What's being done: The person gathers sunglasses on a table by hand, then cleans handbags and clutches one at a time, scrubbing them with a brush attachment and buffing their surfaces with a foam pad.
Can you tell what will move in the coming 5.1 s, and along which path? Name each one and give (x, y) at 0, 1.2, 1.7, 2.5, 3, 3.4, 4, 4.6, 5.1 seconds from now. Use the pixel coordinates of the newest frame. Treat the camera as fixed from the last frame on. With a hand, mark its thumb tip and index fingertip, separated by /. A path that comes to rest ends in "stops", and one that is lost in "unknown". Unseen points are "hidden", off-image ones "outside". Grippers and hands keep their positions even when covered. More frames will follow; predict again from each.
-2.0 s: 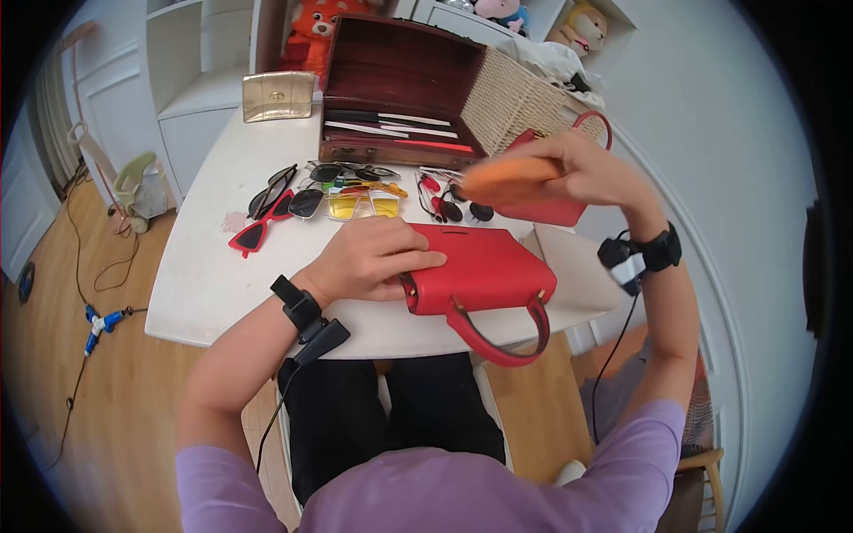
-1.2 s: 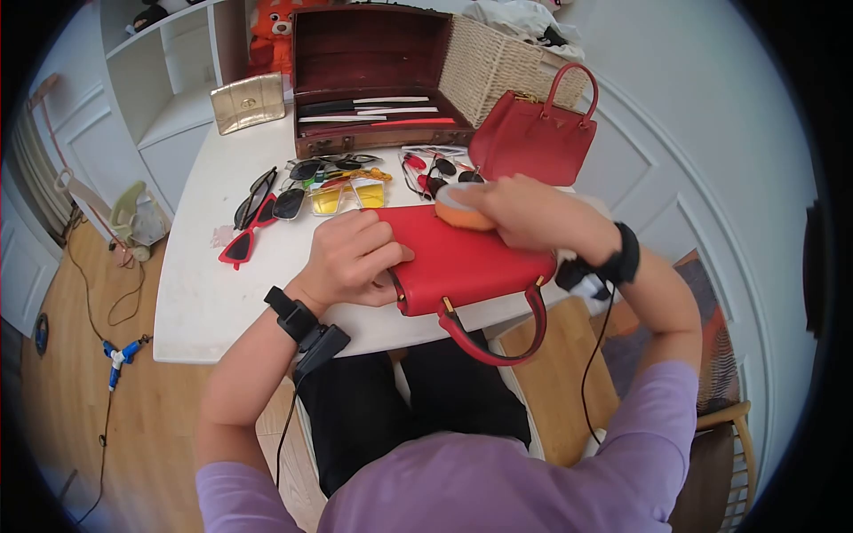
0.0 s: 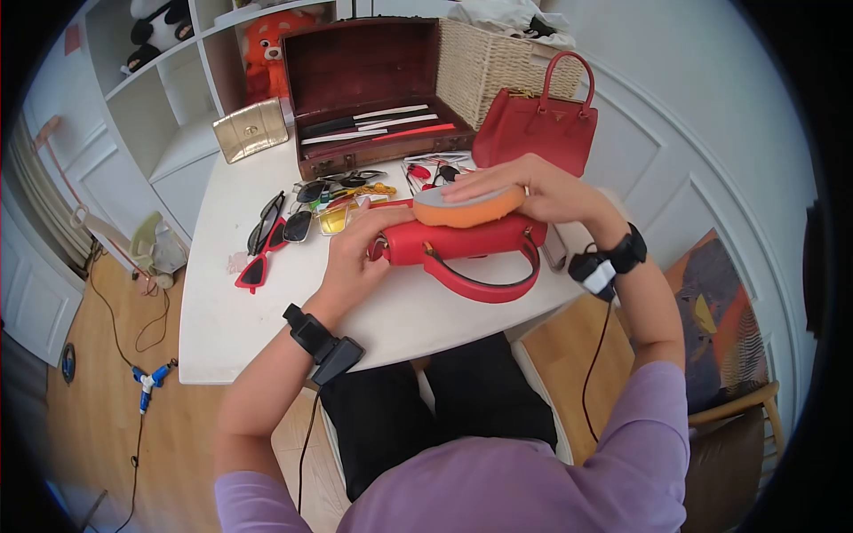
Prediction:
red leather handbag with V logo: (456, 237) (324, 133) (361, 134) (328, 152) (377, 199) (383, 205) (365, 193) (371, 201) (367, 203)
round orange and grey foam pad: (468, 204) (386, 228) (450, 167) (415, 172) (463, 134) (477, 143) (494, 141) (455, 154) (438, 179)
left hand: (400, 245)/(412, 214) (278, 176)/(296, 154) (289, 176)/(287, 150) (275, 175)/(285, 167) (297, 178)/(313, 171) (310, 181)/(318, 177) (292, 177)/(302, 176) (314, 184)/(310, 174) (322, 183)/(317, 176)
right hand: (529, 210)/(457, 193) (405, 213)/(382, 215) (473, 143)/(454, 139) (440, 198)/(438, 166) (463, 144)/(456, 129) (486, 132)/(480, 125) (506, 133)/(502, 123) (446, 169)/(452, 148) (436, 195)/(436, 170)

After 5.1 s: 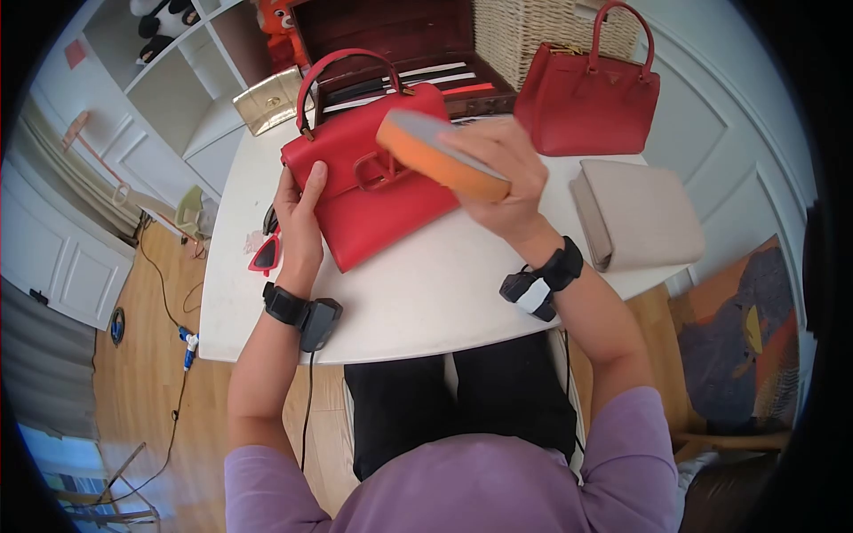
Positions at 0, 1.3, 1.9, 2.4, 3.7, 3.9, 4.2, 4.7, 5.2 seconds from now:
red leather handbag with V logo: (373, 180) (382, 170) (377, 168) (376, 168) (378, 172) (377, 173) (380, 172) (388, 195) (393, 172)
round orange and grey foam pad: (441, 156) (382, 257) (405, 192) (415, 190) (404, 170) (405, 181) (406, 185) (401, 141) (397, 196)
left hand: (317, 163)/(318, 153) (319, 165)/(321, 155) (319, 165)/(321, 154) (314, 161)/(316, 151) (315, 161)/(316, 148) (316, 164)/(316, 150) (320, 165)/(321, 153) (334, 173)/(324, 148) (338, 174)/(329, 148)
right hand: (442, 174)/(433, 147) (418, 258)/(376, 253) (430, 222)/(401, 197) (435, 210)/(408, 187) (415, 199)/(381, 173) (411, 223)/(384, 198) (412, 221)/(385, 197) (420, 160)/(393, 124) (436, 195)/(394, 165)

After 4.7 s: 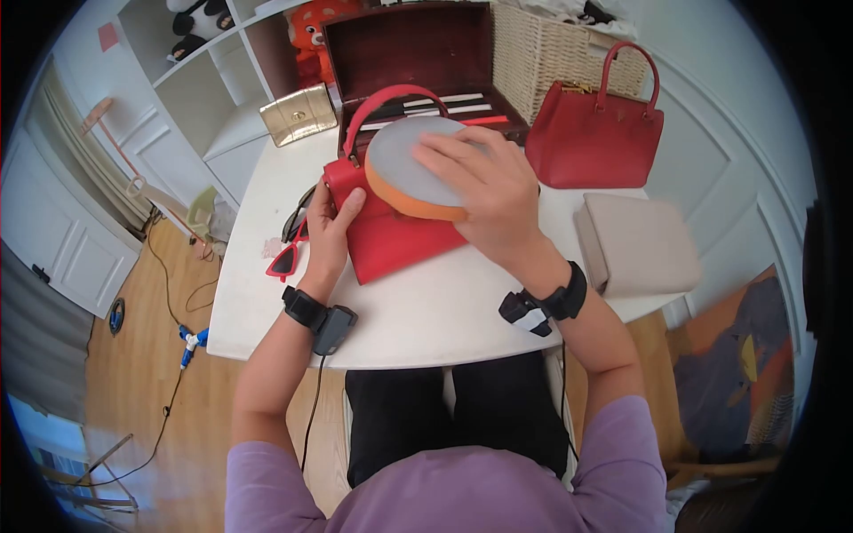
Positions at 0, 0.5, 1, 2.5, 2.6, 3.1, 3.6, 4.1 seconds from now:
red leather handbag with V logo: (407, 216) (413, 195) (414, 192) (414, 204) (411, 203) (410, 195) (401, 207) (403, 204)
round orange and grey foam pad: (426, 168) (422, 216) (367, 213) (456, 231) (444, 274) (382, 271) (406, 107) (420, 88)
left hand: (360, 191)/(351, 167) (363, 192)/(355, 167) (336, 187)/(353, 161) (359, 184)/(358, 161) (358, 184)/(357, 162) (362, 185)/(351, 151) (365, 195)/(347, 151) (365, 195)/(347, 153)
right hand: (441, 186)/(422, 152) (455, 219)/(422, 189) (402, 240)/(349, 203) (485, 266)/(440, 232) (472, 290)/(427, 261) (430, 289)/(369, 275) (467, 123)/(398, 107) (466, 119)/(413, 100)

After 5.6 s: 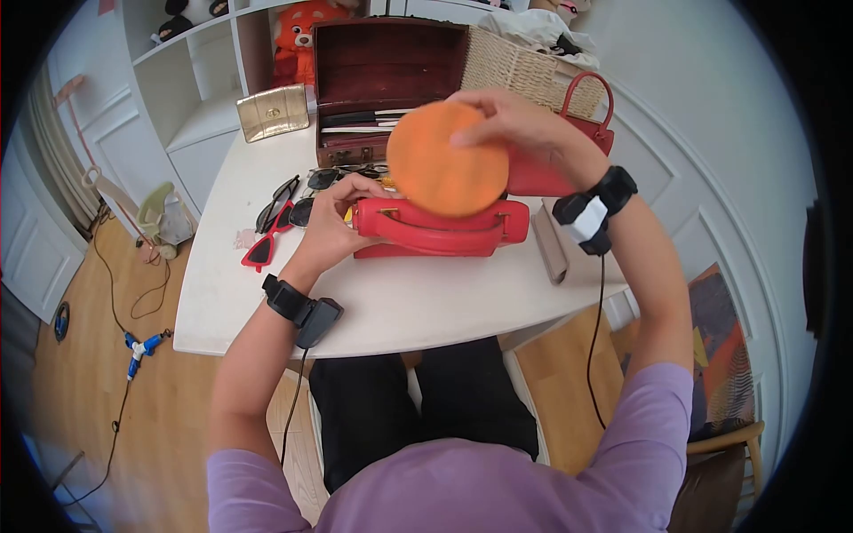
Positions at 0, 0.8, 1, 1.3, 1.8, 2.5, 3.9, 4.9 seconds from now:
red leather handbag with V logo: (440, 227) (449, 243) (452, 249) (452, 243) (449, 238) (413, 197) (364, 135) (333, 115)
round orange and grey foam pad: (448, 157) (455, 163) (408, 171) (465, 163) (500, 186) (493, 134) (501, 121) (450, 159)
left hand: (398, 240)/(384, 197) (389, 252)/(368, 230) (389, 260)/(372, 237) (397, 260)/(379, 232) (396, 249)/(396, 210) (366, 194)/(361, 178) (321, 160)/(336, 157) (311, 160)/(327, 157)
right hand: (449, 137)/(439, 123) (451, 157)/(450, 140) (421, 157)/(416, 144) (464, 168)/(458, 144) (515, 198)/(503, 173) (525, 162)/(499, 126) (498, 159)/(511, 119) (467, 180)/(474, 156)

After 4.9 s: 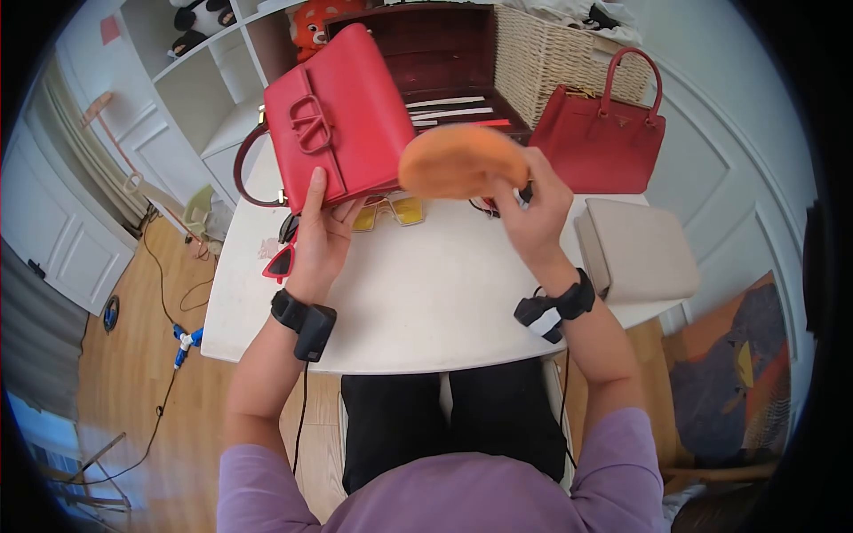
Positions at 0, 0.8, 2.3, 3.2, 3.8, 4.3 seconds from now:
red leather handbag with V logo: (336, 120) (418, 168) (405, 212) (401, 213) (406, 206) (405, 207)
round orange and grey foam pad: (462, 161) (479, 222) (485, 176) (422, 207) (406, 269) (434, 253)
left hand: (315, 171)/(336, 164) (344, 187)/(368, 176) (355, 183)/(355, 173) (338, 175)/(350, 167) (318, 174)/(352, 171) (314, 173)/(353, 173)
right hand: (486, 184)/(489, 156) (474, 178)/(458, 162) (499, 182)/(495, 163) (449, 238)/(413, 223) (432, 277)/(396, 269) (446, 270)/(428, 241)

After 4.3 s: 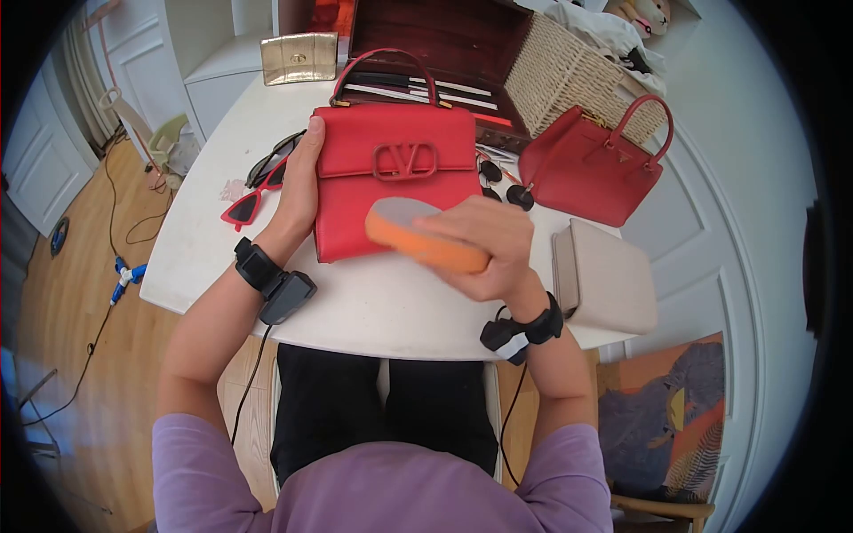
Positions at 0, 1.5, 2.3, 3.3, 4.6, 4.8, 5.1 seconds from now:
round orange and grey foam pad: (426, 235) (462, 258) (434, 150) (456, 161) (445, 163) (442, 171) (479, 156)
left hand: (312, 117)/(350, 129) (362, 141)/(355, 120) (369, 149)/(355, 120) (361, 142)/(348, 119) unknown
right hand: (432, 254)/(426, 220) (470, 292)/(444, 256) (451, 186)/(420, 135) (461, 182)/(471, 161) (434, 198)/(457, 142) (444, 197)/(492, 121) (478, 168)/(507, 147)

